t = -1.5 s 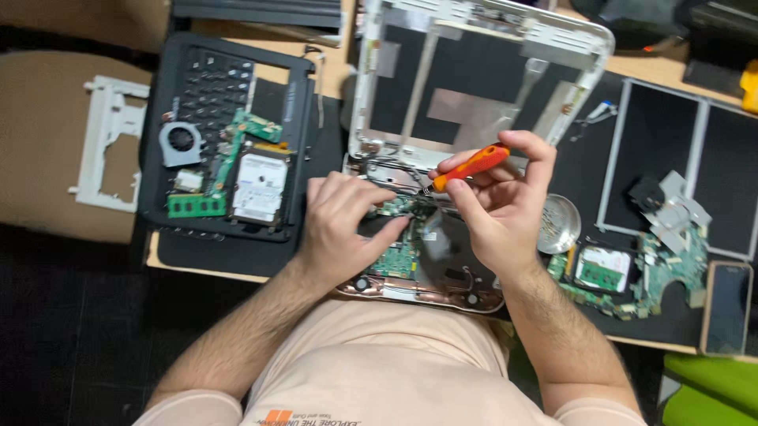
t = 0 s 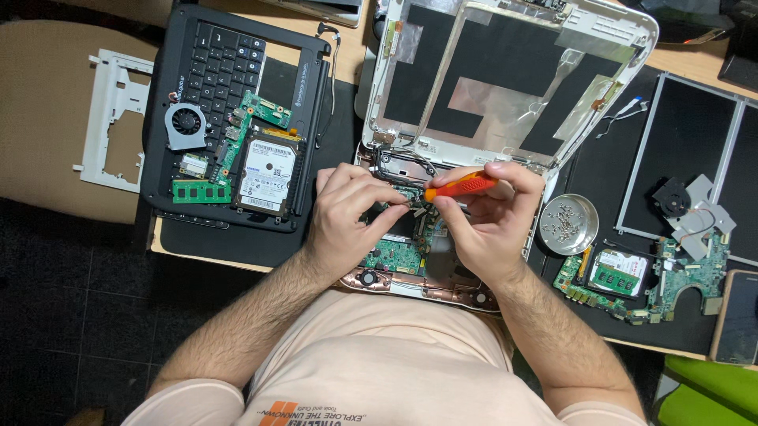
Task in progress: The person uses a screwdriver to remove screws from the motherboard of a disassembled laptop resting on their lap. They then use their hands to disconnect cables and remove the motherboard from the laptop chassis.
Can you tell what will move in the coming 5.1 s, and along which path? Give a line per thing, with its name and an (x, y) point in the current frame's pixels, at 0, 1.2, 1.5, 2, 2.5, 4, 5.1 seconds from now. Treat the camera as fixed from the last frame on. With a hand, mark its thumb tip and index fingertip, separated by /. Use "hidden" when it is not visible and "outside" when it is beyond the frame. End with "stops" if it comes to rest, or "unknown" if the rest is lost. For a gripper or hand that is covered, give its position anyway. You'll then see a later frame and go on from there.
orange-handled screwdriver: (457, 187) (455, 190) (437, 181) (419, 179) (409, 179) (410, 175) (396, 182)
left hand: (407, 203)/(404, 199) (406, 206)/(395, 194) (394, 211)/(384, 204) stops
right hand: (440, 198)/(492, 166) (436, 201)/(486, 169) (420, 189)/(458, 163) (411, 187)/(439, 163) (407, 184)/(416, 160) (403, 178)/(417, 159) (395, 186)/(397, 171)

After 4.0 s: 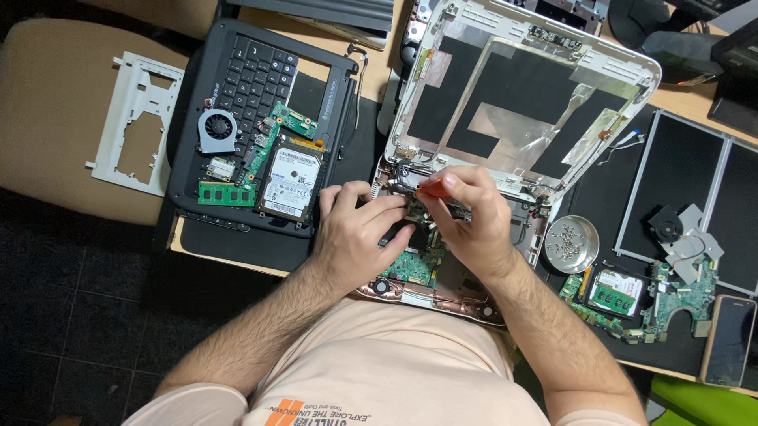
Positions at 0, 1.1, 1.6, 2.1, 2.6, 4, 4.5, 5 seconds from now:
right hand: (425, 192)/(443, 175) (417, 199)/(425, 185) (425, 195)/(430, 162) (416, 195)/(418, 168) (415, 196)/(429, 175) (414, 194)/(416, 170) stops

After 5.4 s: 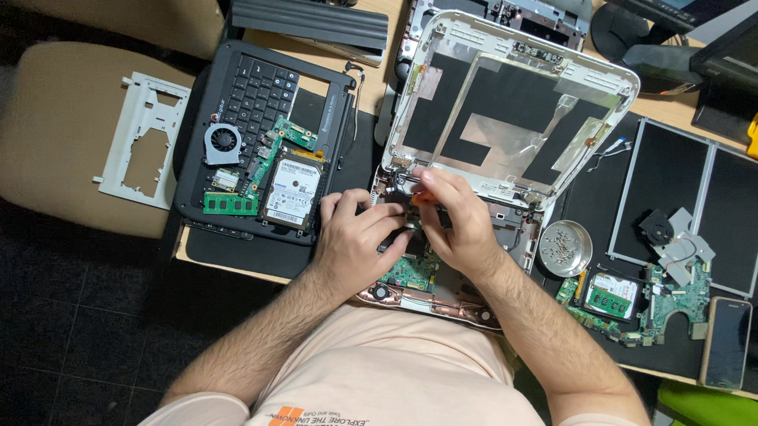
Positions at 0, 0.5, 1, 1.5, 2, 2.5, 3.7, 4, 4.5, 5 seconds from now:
orange-handled screwdriver: (423, 196) (423, 198) (420, 198) (423, 201) (420, 202) (421, 200) (598, 305) (603, 286) (594, 273) (628, 279)
left hand: (406, 227)/(403, 224) (406, 227)/(404, 224) (408, 228)/(406, 223) (409, 228)/(403, 223) (409, 228)/(404, 223) (409, 228)/(402, 223) (419, 261)/(419, 257) (418, 260)/(416, 258) (421, 260)/(421, 260) (421, 258)/(423, 260)
right hand: (424, 199)/(420, 174) (414, 200)/(416, 175) (421, 201)/(409, 178) (415, 202)/(422, 191) (414, 206)/(422, 190) (417, 200)/(421, 189) (586, 290)/(594, 293) (592, 270)/(602, 272) (581, 256)/(592, 259) (631, 272)/(634, 274)

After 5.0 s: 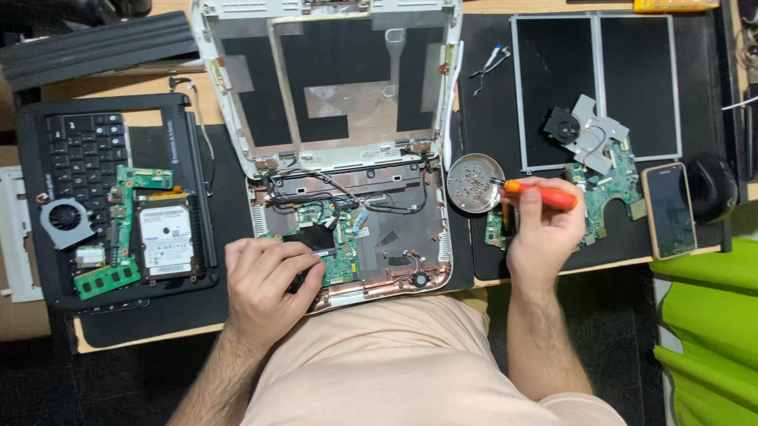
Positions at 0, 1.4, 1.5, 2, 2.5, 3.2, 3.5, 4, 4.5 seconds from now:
orange-handled screwdriver: (535, 193) (405, 226) (393, 223) (368, 239) (369, 250) (366, 259) (369, 259) (354, 256) (349, 257)
left hand: (319, 256)/(321, 258) (309, 264)/(309, 263) (306, 265)/(305, 258) (305, 261)/(298, 252) (299, 256)/(301, 256) (304, 256)/(307, 260) stops
right hand: (534, 186)/(541, 185) (402, 224)/(404, 216) (390, 223)/(393, 215) (363, 236)/(372, 226) (351, 254)/(377, 234) (347, 262)/(376, 245) (343, 263)/(383, 244) (339, 262)/(368, 234) (336, 264)/(359, 235)

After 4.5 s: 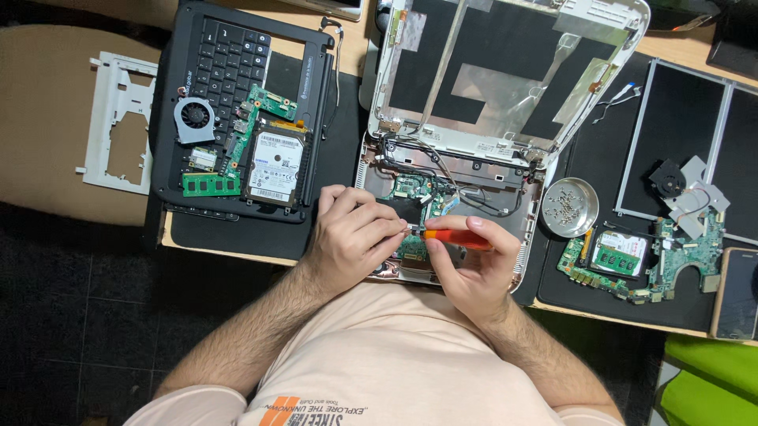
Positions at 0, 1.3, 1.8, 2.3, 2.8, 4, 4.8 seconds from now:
orange-handled screwdriver: (450, 238) (377, 254) (373, 256) (374, 254) (374, 255) (363, 254) (386, 258)
left hand: (406, 223)/(402, 230) (348, 266)/(345, 258) (350, 267)/(346, 258) (350, 266)/(352, 253) (350, 266)/(353, 252) (351, 266)/(348, 256) (347, 249)/(348, 244)
right hand: (431, 241)/(473, 220) (365, 257)/(371, 239) (364, 257)/(367, 242) (366, 256)/(367, 241) (364, 257)/(366, 241) (359, 256)/(357, 244) (376, 260)/(390, 249)

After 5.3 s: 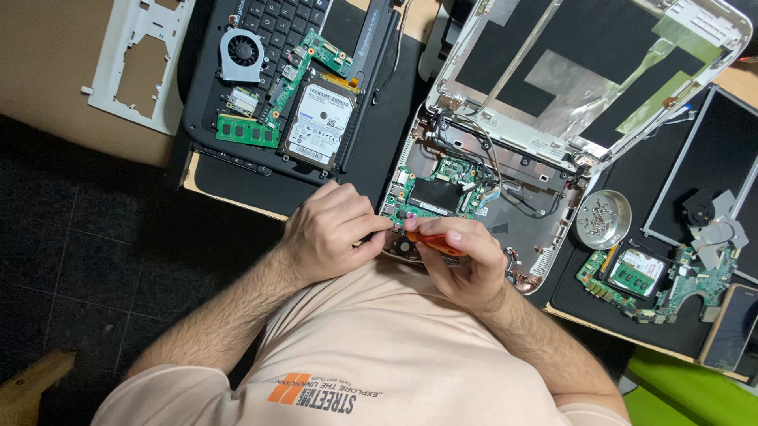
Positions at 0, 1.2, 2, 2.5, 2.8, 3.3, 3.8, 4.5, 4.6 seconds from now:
orange-handled screwdriver: (434, 241) (433, 241) (423, 242) (415, 242) (412, 240) (409, 236) hidden hidden hidden
left hand: (389, 223)/(388, 226) (386, 222)/(383, 231) (386, 231)/(380, 233) (387, 235)/(380, 234) (387, 235)/(382, 233) (388, 233)/(379, 234) (418, 242)/(407, 234) (419, 239)/(402, 240) (420, 258)/(407, 239)
right hand: (418, 243)/(447, 233) (417, 243)/(448, 227) (409, 243)/(434, 235) (403, 242)/(422, 239) (402, 243)/(418, 238) (405, 247)/(413, 236) (407, 247)/(409, 236) (405, 253)/(406, 251) (396, 254)/(414, 250)

